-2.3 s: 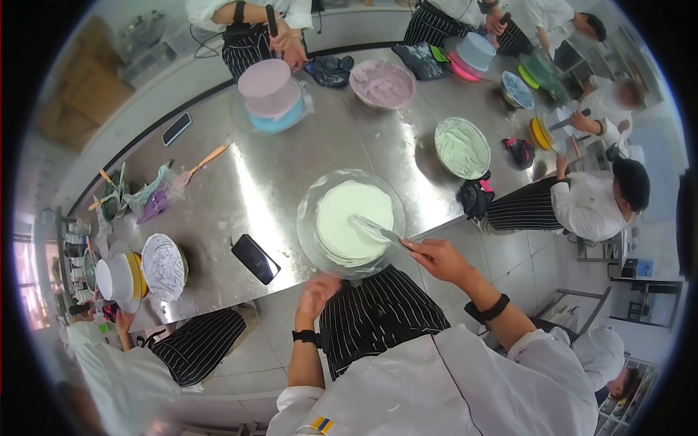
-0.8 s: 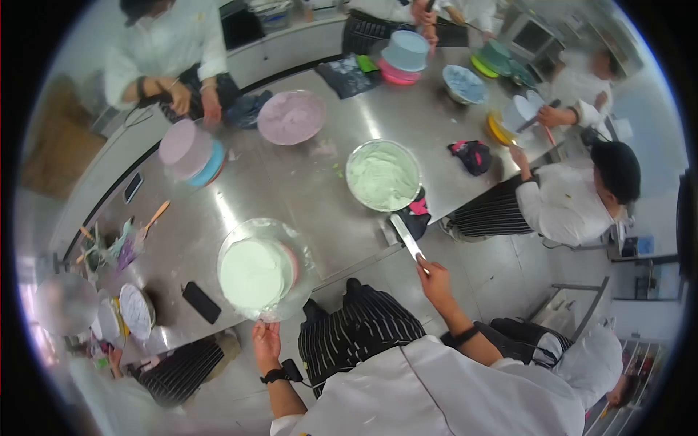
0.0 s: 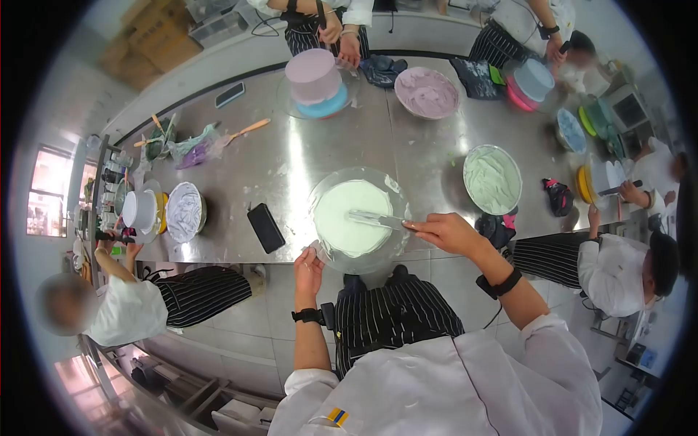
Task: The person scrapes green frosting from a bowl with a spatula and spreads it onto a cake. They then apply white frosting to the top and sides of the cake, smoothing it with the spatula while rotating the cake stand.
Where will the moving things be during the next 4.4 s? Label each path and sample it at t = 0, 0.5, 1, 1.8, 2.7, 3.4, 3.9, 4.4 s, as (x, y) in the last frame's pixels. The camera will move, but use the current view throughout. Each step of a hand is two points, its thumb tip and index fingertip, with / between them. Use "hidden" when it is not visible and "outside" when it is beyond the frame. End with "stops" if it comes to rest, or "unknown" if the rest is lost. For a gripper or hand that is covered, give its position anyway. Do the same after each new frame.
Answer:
metal icing spatula: (386, 221) (386, 223) (386, 223) (382, 227) (381, 231) (367, 248) (493, 210) (498, 272)
left hand: (311, 248)/(317, 244) (323, 269)/(328, 258) (319, 276)/(327, 255) (333, 284)/(346, 269) (327, 276)/(336, 257) (342, 288)/(358, 280) (317, 269)/(327, 260) (326, 263)/(329, 258)
right hand: (420, 236)/(406, 224) (419, 242)/(406, 228) (419, 244)/(407, 228) (414, 250)/(402, 233) (413, 255)/(401, 238) (397, 272)/(386, 255) (489, 231)/(495, 217) (503, 301)/(506, 290)

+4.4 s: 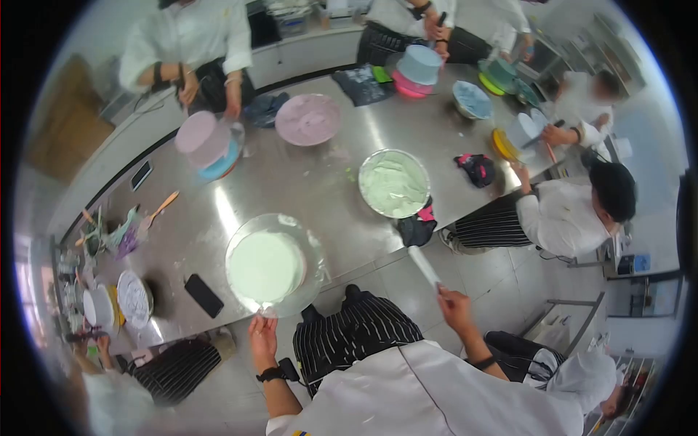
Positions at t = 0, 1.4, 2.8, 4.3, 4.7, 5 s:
metal icing spatula: (426, 269) (218, 294) (224, 302) (235, 311) (314, 254) (414, 213)
left hand: (260, 314)/(262, 309) (242, 304)/(252, 302) (234, 308)/(237, 293) (228, 300)/(230, 284) (235, 300)/(238, 287) (305, 357)/(315, 353)
right hand: (442, 295)/(441, 283) (227, 291)/(236, 285) (228, 302)/(233, 290) (237, 310)/(242, 301) (338, 285)/(330, 260) (419, 232)/(422, 217)

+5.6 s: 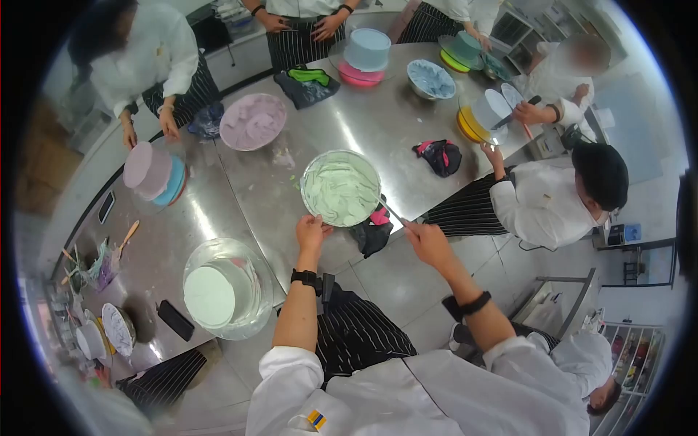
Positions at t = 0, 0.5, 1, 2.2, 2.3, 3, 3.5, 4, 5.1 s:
metal icing spatula: (394, 214) (375, 225) (377, 229) (153, 332) (159, 334) (176, 342) (171, 343) (165, 346) (188, 346)
pale green cake on glass-topped turntable: (222, 291) (222, 291) (222, 291) (222, 292) (225, 289) (219, 293) (220, 294) (218, 295) (210, 301)
left hand: (320, 216)/(319, 217) (323, 216)/(322, 219) (333, 270)/(333, 266) (207, 326)/(214, 325) (211, 325)/(219, 322) (216, 333)/(221, 327) (215, 334)/(216, 320) (215, 334)/(216, 320) (204, 334)/(206, 324)
right hand: (406, 232)/(403, 221) (388, 229)/(393, 240) (391, 231)/(387, 240) (156, 332)/(156, 323) (160, 332)/(160, 325) (176, 340)/(177, 335) (174, 344)/(173, 338) (165, 346)/(165, 341) (191, 346)/(189, 341)

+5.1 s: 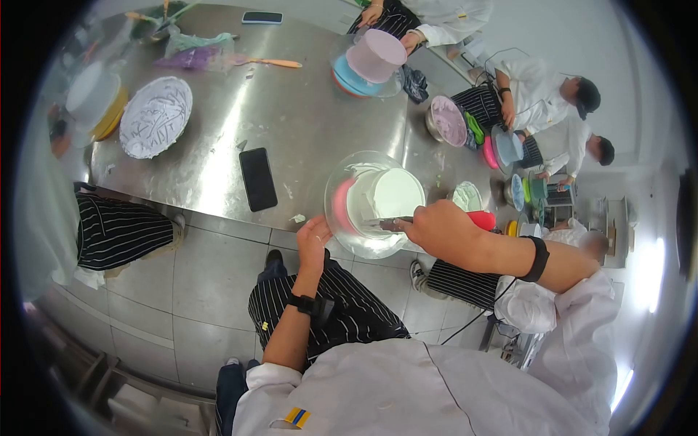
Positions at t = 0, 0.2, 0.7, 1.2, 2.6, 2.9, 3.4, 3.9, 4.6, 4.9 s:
metal icing spatula: (385, 225) (385, 214) (392, 237) (496, 240) (495, 169) (425, 152) (392, 181) (392, 181) (378, 196) (383, 198)
pale green cake on glass-topped turntable: (381, 202) (380, 203) (381, 202) (437, 194) (371, 205) (380, 204) stops
left hand: (323, 223)/(328, 215) (331, 227)/(335, 217) (329, 207)/(329, 197) (444, 257)/(441, 253) (309, 189)/(316, 193) (333, 218)/(343, 229) (322, 209)/(328, 207) (328, 217)/(328, 211) (333, 228)/(333, 228) (330, 224)/(331, 223)
right hand: (424, 229)/(401, 222) (423, 218)/(402, 211) (429, 241)/(412, 234) (502, 248)/(498, 240) (526, 193)/(516, 180) (457, 167)/(446, 161) (421, 188)/(415, 184) (426, 186)/(413, 183) (421, 203)/(407, 199) (421, 202)/(407, 199)

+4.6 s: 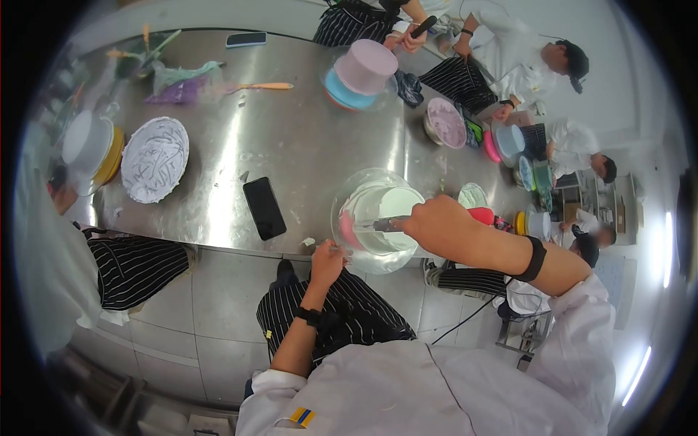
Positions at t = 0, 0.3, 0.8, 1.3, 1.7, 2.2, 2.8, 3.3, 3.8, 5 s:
metal icing spatula: (381, 226) (385, 225) (387, 210) (382, 199) (388, 227) (500, 224) (484, 236) (510, 242) (446, 190) (389, 203)
pale green cake on glass-topped turntable: (382, 219) (382, 218) (384, 219) (383, 219) (383, 219) (386, 221) (404, 218) (404, 218) (391, 220) (384, 219)
left hand: (342, 249)/(342, 248) (338, 246)/(340, 244) (344, 248)/(344, 250) (350, 256)/(352, 259) (345, 249)/(349, 248) (345, 252)/(338, 243) (458, 220)/(453, 222) (523, 272)/(512, 271) (331, 223)/(343, 226) (341, 241)/(350, 246)
right hand: (422, 229)/(409, 225) (422, 226)/(409, 223) (424, 211)/(407, 208) (420, 200)/(407, 196) (424, 231)/(408, 226) (523, 249)/(515, 241) (492, 244)/(494, 250) (522, 249)/(519, 255) (479, 197)/(468, 187) (422, 206)/(412, 201)

